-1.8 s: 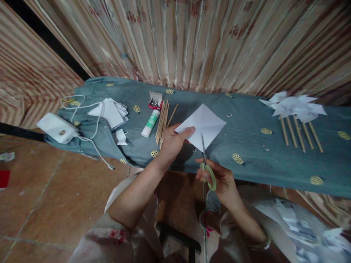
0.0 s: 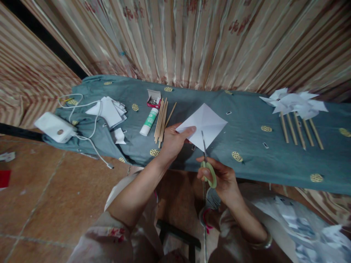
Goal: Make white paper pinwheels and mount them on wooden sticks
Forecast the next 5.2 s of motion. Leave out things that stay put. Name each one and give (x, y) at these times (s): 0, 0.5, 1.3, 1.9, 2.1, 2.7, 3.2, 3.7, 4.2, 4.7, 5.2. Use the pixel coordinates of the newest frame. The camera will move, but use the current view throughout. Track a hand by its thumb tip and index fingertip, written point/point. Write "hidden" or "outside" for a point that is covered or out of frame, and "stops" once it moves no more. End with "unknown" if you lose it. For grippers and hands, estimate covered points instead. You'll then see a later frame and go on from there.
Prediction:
white paper square: (203, 127) (204, 127) (205, 140) (224, 141) (218, 139) (196, 122) (201, 125) (200, 125) (202, 126) (203, 127) (205, 129)
green-handled scissors: (206, 159) (206, 159) (250, 145) (250, 142) (247, 142) (213, 164) stops
left hand: (197, 128)/(193, 128) (197, 128)/(194, 129) (202, 139)/(198, 136) (229, 152)/(224, 144) (228, 151)/(220, 148) (202, 130)/(196, 126) (207, 134)/(202, 132) (207, 133)/(202, 130) (206, 137)/(201, 133) (208, 138)/(203, 136) (208, 139)/(204, 136)
right hand: (201, 169)/(198, 162) (201, 168)/(197, 162) (232, 154)/(236, 145) (229, 147)/(236, 145) (227, 146)/(232, 142) (206, 174)/(202, 168) (209, 176)/(203, 170) stops

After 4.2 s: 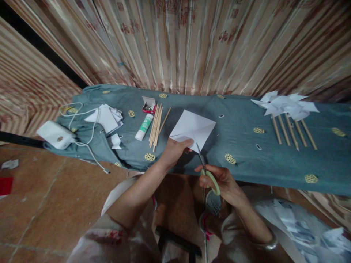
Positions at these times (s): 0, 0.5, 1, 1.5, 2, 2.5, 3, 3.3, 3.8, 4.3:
white paper square: (192, 131) (193, 131) (195, 133) (197, 135) (198, 135) (198, 134) (198, 135) (198, 136) (198, 135) (195, 132)
green-handled scissors: (205, 168) (205, 168) (205, 167) (206, 166) (206, 166) (206, 165) (206, 165) (206, 164) (206, 165) (230, 155)
left hand: (196, 141)/(192, 137) (197, 141)/(193, 139) (198, 143)/(194, 140) (199, 144)/(196, 140) (201, 146)/(197, 141) (201, 146)/(197, 142) (201, 146)/(197, 141) (201, 146)/(199, 142) (201, 146)/(197, 141) (194, 142)/(193, 139)
right hand: (197, 179)/(195, 173) (198, 179)/(197, 172) (197, 178)/(198, 172) (198, 177)/(198, 171) (199, 175)/(199, 171) (199, 174)/(199, 170) (198, 174)/(199, 170) (197, 173)/(199, 170) (198, 173)/(198, 171) (220, 157)/(217, 157)

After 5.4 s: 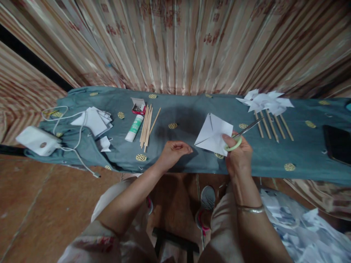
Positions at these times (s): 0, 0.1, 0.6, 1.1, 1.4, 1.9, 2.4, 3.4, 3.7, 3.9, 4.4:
white paper square: (214, 135) (214, 133) (183, 126) (178, 125) (179, 126) (180, 126) (179, 127) (183, 130) stops
green-handled scissors: (240, 134) (240, 136) (207, 143) (193, 159) stops
left hand: (193, 149)/(192, 153) (198, 150)/(197, 150) (178, 127)/(180, 129) (174, 127)/(176, 129) (175, 126)/(178, 129) (175, 127)/(178, 128) (176, 127)/(177, 131) (178, 131)/(180, 132) stops
right hand: (223, 136)/(229, 135) (222, 135)/(228, 134) (200, 145)/(196, 144) (187, 167)/(184, 163) stops

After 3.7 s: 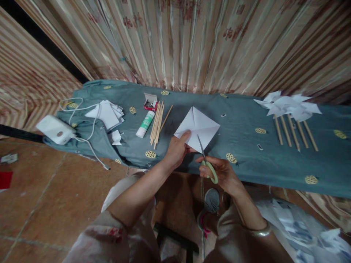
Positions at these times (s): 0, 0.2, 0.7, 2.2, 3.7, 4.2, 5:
white paper square: (197, 129) (198, 129) (198, 130) (212, 131) (190, 118) stops
green-handled scissors: (205, 159) (205, 159) (206, 159) (235, 136) (199, 152) stops
left hand: (193, 131)/(193, 133) (194, 131)/(193, 133) (194, 131)/(194, 134) (213, 140)/(212, 140) (193, 126)/(189, 130) stops
right hand: (198, 169)/(197, 163) (197, 170)/(198, 164) (197, 168)/(198, 165) (217, 138)/(222, 136) (193, 159)/(191, 158) stops

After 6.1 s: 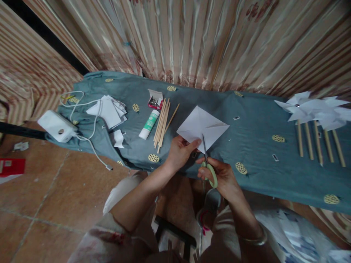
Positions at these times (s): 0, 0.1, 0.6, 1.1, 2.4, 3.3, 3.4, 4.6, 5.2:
white paper square: (202, 129) (202, 130) (202, 130) (201, 130) (207, 144) stops
green-handled scissors: (207, 161) (207, 161) (207, 161) (207, 160) (249, 164) (244, 148) (244, 148) (235, 148) (235, 148)
white and green glue stick: (149, 124) (149, 124) (149, 124) (149, 124) (149, 124) (150, 122) (149, 124) (246, 161) (252, 155)
white glue stick cap: (144, 134) (144, 134) (144, 134) (144, 134) (144, 134) hidden hidden (192, 158) (179, 126)
left hand: (204, 140)/(199, 142) (204, 140)/(199, 143) (204, 141)/(199, 142) (204, 141)/(199, 143) (211, 153)/(204, 150) (155, 126)/(150, 116) (150, 128)/(143, 117) (206, 162)/(197, 157) (179, 132)/(183, 116)
right hand: (197, 169)/(197, 165) (197, 169)/(197, 164) (196, 169)/(198, 164) (197, 168)/(197, 165) (237, 168)/(243, 161) (239, 156)/(250, 147) (239, 156)/(252, 146) (246, 157)/(232, 156) (248, 153)/(243, 152)

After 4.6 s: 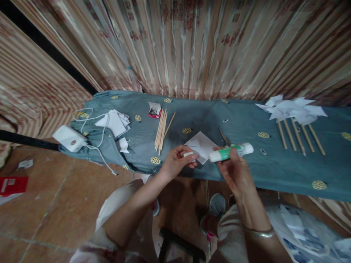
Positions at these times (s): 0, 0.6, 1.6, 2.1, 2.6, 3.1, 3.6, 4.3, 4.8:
white and green glue stick: (231, 152) (237, 147) (214, 139) (214, 137) (212, 136) (211, 139) (215, 139) (215, 136) (211, 138)
white glue stick cap: (188, 156) (177, 131) stops
left hand: (199, 155)/(192, 154) (176, 136)/(179, 122) (205, 169)/(205, 152) stops
right hand: (231, 148)/(222, 151) (233, 146)/(231, 147) (202, 145)/(209, 145) (202, 144)/(208, 145) (201, 144)/(207, 145) (200, 146)/(206, 148) (202, 147)/(208, 147) (203, 144)/(208, 144) (200, 146)/(207, 148)

